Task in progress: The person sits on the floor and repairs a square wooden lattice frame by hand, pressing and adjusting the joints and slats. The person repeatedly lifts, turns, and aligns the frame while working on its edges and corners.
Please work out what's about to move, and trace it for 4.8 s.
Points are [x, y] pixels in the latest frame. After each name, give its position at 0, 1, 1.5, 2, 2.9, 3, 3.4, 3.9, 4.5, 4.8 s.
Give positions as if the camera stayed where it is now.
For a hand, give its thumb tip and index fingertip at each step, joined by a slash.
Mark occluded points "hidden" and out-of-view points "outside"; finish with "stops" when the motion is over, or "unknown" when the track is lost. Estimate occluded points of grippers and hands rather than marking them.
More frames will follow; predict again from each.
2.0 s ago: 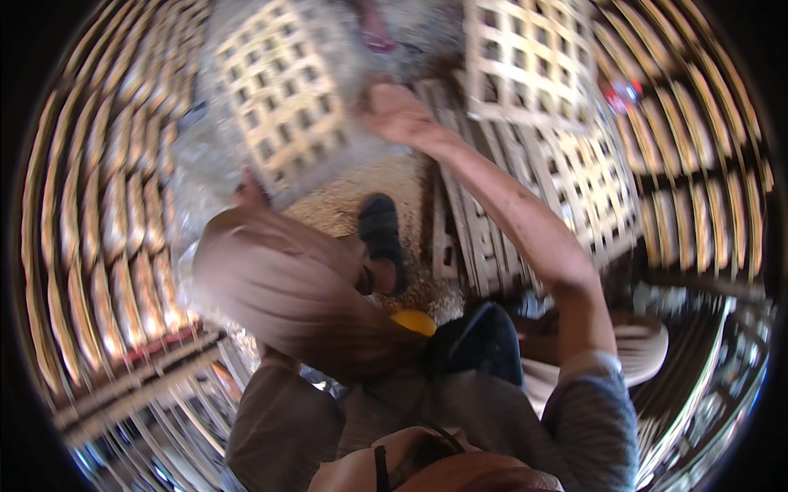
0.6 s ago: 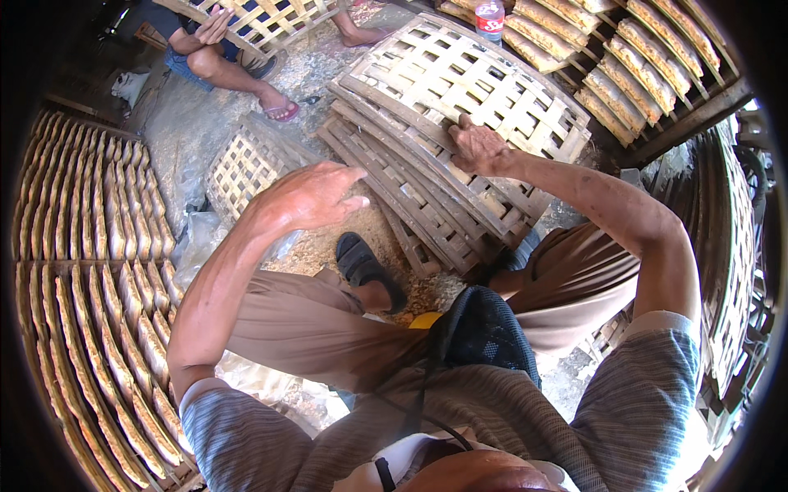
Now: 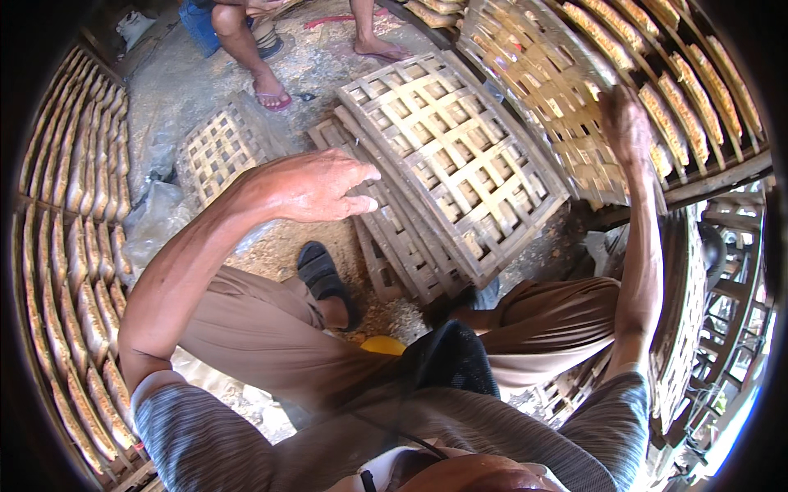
woven bamboo lattice tray: [554, 92] [557, 133] [578, 92] [512, 72] [538, 83] [539, 78] [537, 74] [531, 73] [542, 70] [542, 76]
left hand: [376, 210]/[370, 178] [393, 208]/[392, 177] [392, 96]/[383, 74] [400, 40]/[407, 22] [437, 53]/[436, 32] [436, 54]/[439, 33] [435, 55]/[441, 31] [432, 51]/[437, 33] [440, 59]/[442, 41] [446, 62]/[445, 45]
right hand: [610, 97]/[612, 95] [608, 110]/[620, 108] [668, 102]/[660, 123] [596, 94]/[587, 92] [453, 108]/[453, 66] [447, 98]/[449, 67] [449, 85]/[447, 90] [473, 127]/[469, 136] [458, 61]/[444, 61] [455, 97]/[449, 104]

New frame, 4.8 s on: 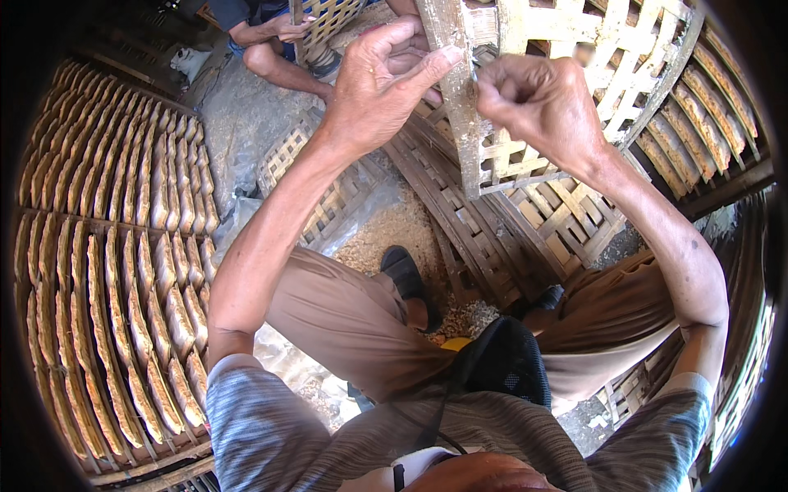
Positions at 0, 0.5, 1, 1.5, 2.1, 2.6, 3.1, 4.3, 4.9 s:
left hand: [460, 60]/[459, 41] [457, 50]/[460, 29] [456, 55]/[463, 35] [453, 57]/[460, 32] [457, 56]/[455, 28] [458, 51]/[460, 28] [443, 46]/[446, 26] stops
right hand: [488, 94]/[485, 102] [497, 97]/[484, 68] [484, 82]/[477, 77] [483, 78]/[476, 77] [480, 79]/[477, 62] [490, 90]/[508, 90] [480, 114]/[488, 115] [482, 123]/[477, 124] [501, 146]/[508, 135]

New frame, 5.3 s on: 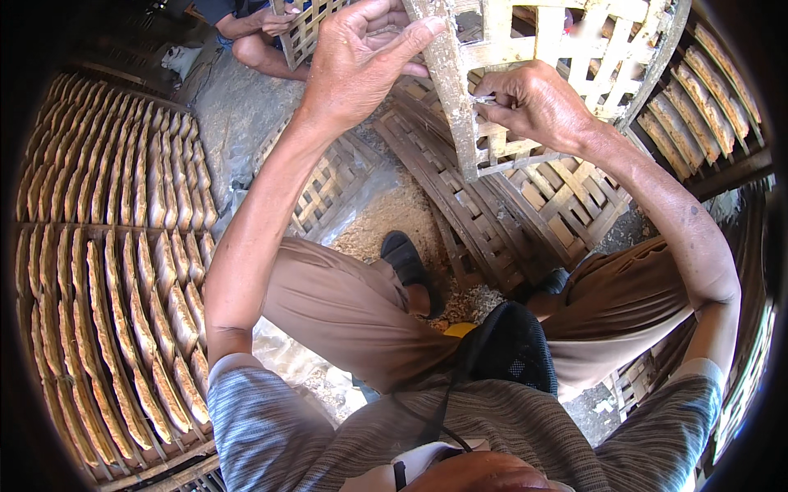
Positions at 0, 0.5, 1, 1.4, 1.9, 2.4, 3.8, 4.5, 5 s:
woven bamboo lattice tray: [560, 34] [554, 31] [557, 33] [561, 35] [554, 32] [553, 38] [547, 60] [564, 25] [572, 20]
left hand: [431, 27]/[434, 10] [435, 23]/[438, 10] [439, 24]/[441, 9] [441, 26]/[443, 11] [436, 24]/[438, 9] [430, 20]/[431, 2] [465, 124]/[454, 112] [455, 47]/[444, 21] [449, 5]/outside
right hand: [486, 109]/[485, 97] [487, 109]/[479, 99] [485, 110]/[477, 104] [492, 107]/[492, 105] [501, 95]/[499, 93] [492, 110]/[486, 88] unknown

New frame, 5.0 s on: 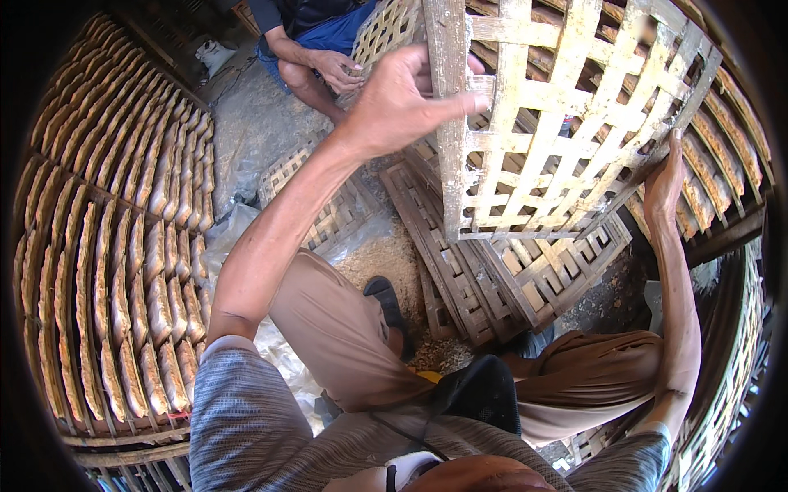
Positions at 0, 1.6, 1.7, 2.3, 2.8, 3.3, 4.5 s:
woven bamboo lattice tray: [573, 111] [564, 106] stops
left hand: [473, 92]/[475, 72] [466, 80]/[462, 62] [464, 68]/[459, 52] [464, 60]/[460, 40] [457, 53]/[451, 30] [450, 21]/[447, 18] [451, 68]/[448, 62]
right hand: [675, 133]/[652, 140] [678, 136]/[654, 133] [676, 138]/[654, 134] [676, 139]/[653, 155] [676, 139]/[655, 159] [676, 138]/[649, 148] [671, 137]/[645, 145]

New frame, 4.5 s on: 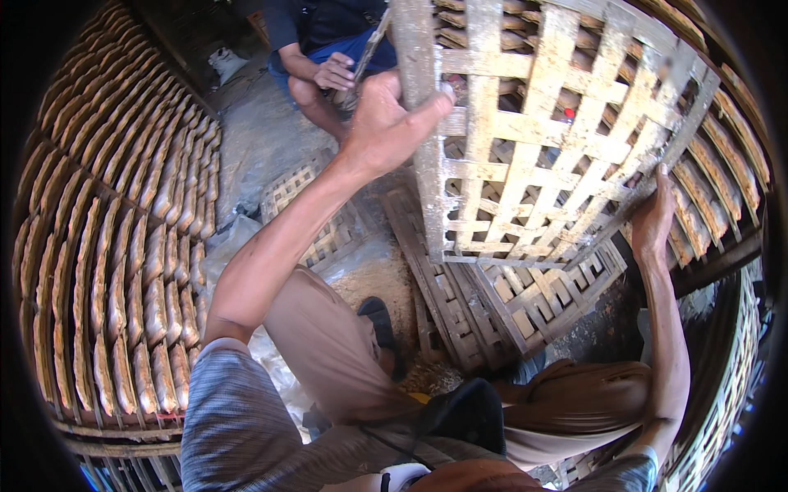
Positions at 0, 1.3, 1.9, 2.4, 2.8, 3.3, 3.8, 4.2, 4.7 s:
woven bamboo lattice tray: [560, 133] [551, 123] [540, 119] [533, 121] [541, 127] [539, 134] [540, 137] [539, 135] [533, 125]
left hand: [447, 100]/[446, 92] [446, 116]/[454, 88] [441, 118]/[447, 101] [428, 129]/[437, 99] [435, 145]/[441, 97] [432, 156]/[438, 105] [429, 154]/[438, 112] [438, 155]/[443, 134] [430, 103]/[436, 76]
right hand: [666, 166]/[640, 174] [465, 83]/[458, 62] [477, 131]/[482, 118] [465, 141]/[485, 136] [462, 132]/[473, 114] [450, 127]/[453, 134] [448, 137]/[451, 120] [447, 109]/[447, 111] [566, 83]/[584, 52]

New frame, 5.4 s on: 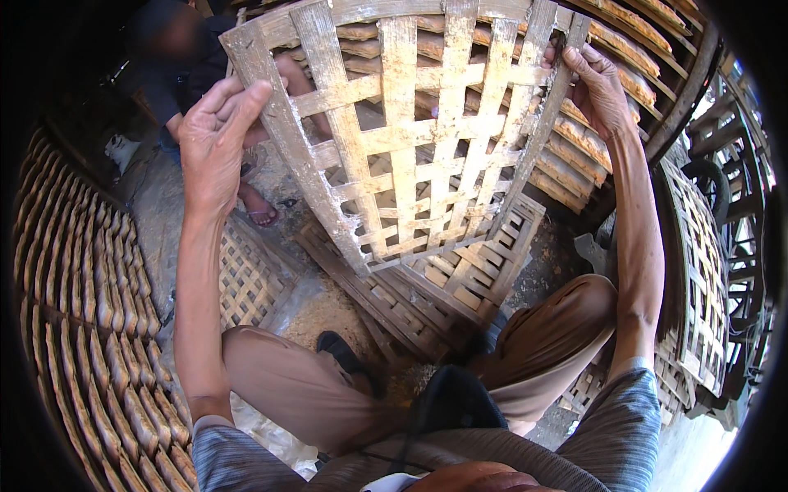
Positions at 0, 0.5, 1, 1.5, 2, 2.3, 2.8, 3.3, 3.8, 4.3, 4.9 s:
woven bamboo lattice tray: [419, 133] [418, 131] [416, 136] [411, 142] [423, 136] [423, 135] [427, 138] [405, 119] [398, 118] stops
left hand: [262, 88]/[266, 74] [301, 146]/[302, 122] [312, 160]/[324, 144] [312, 164]/[323, 147] [314, 166]/[324, 148] [319, 163]/[328, 147] [325, 166]/[336, 148] [296, 145]/[303, 134] [295, 138]/[306, 129] [296, 130]/[305, 121] [290, 127]/[300, 119]
right hand: [568, 53]/[549, 43] [547, 89]/[578, 48] [554, 94]/[553, 75] [542, 109]/[547, 99] [550, 119]/[544, 105] [563, 102]/[558, 100] [556, 122]/[548, 109] [560, 112]/[570, 130] [528, 117]/[526, 95] [519, 107]/[516, 91] [510, 100]/[518, 87]

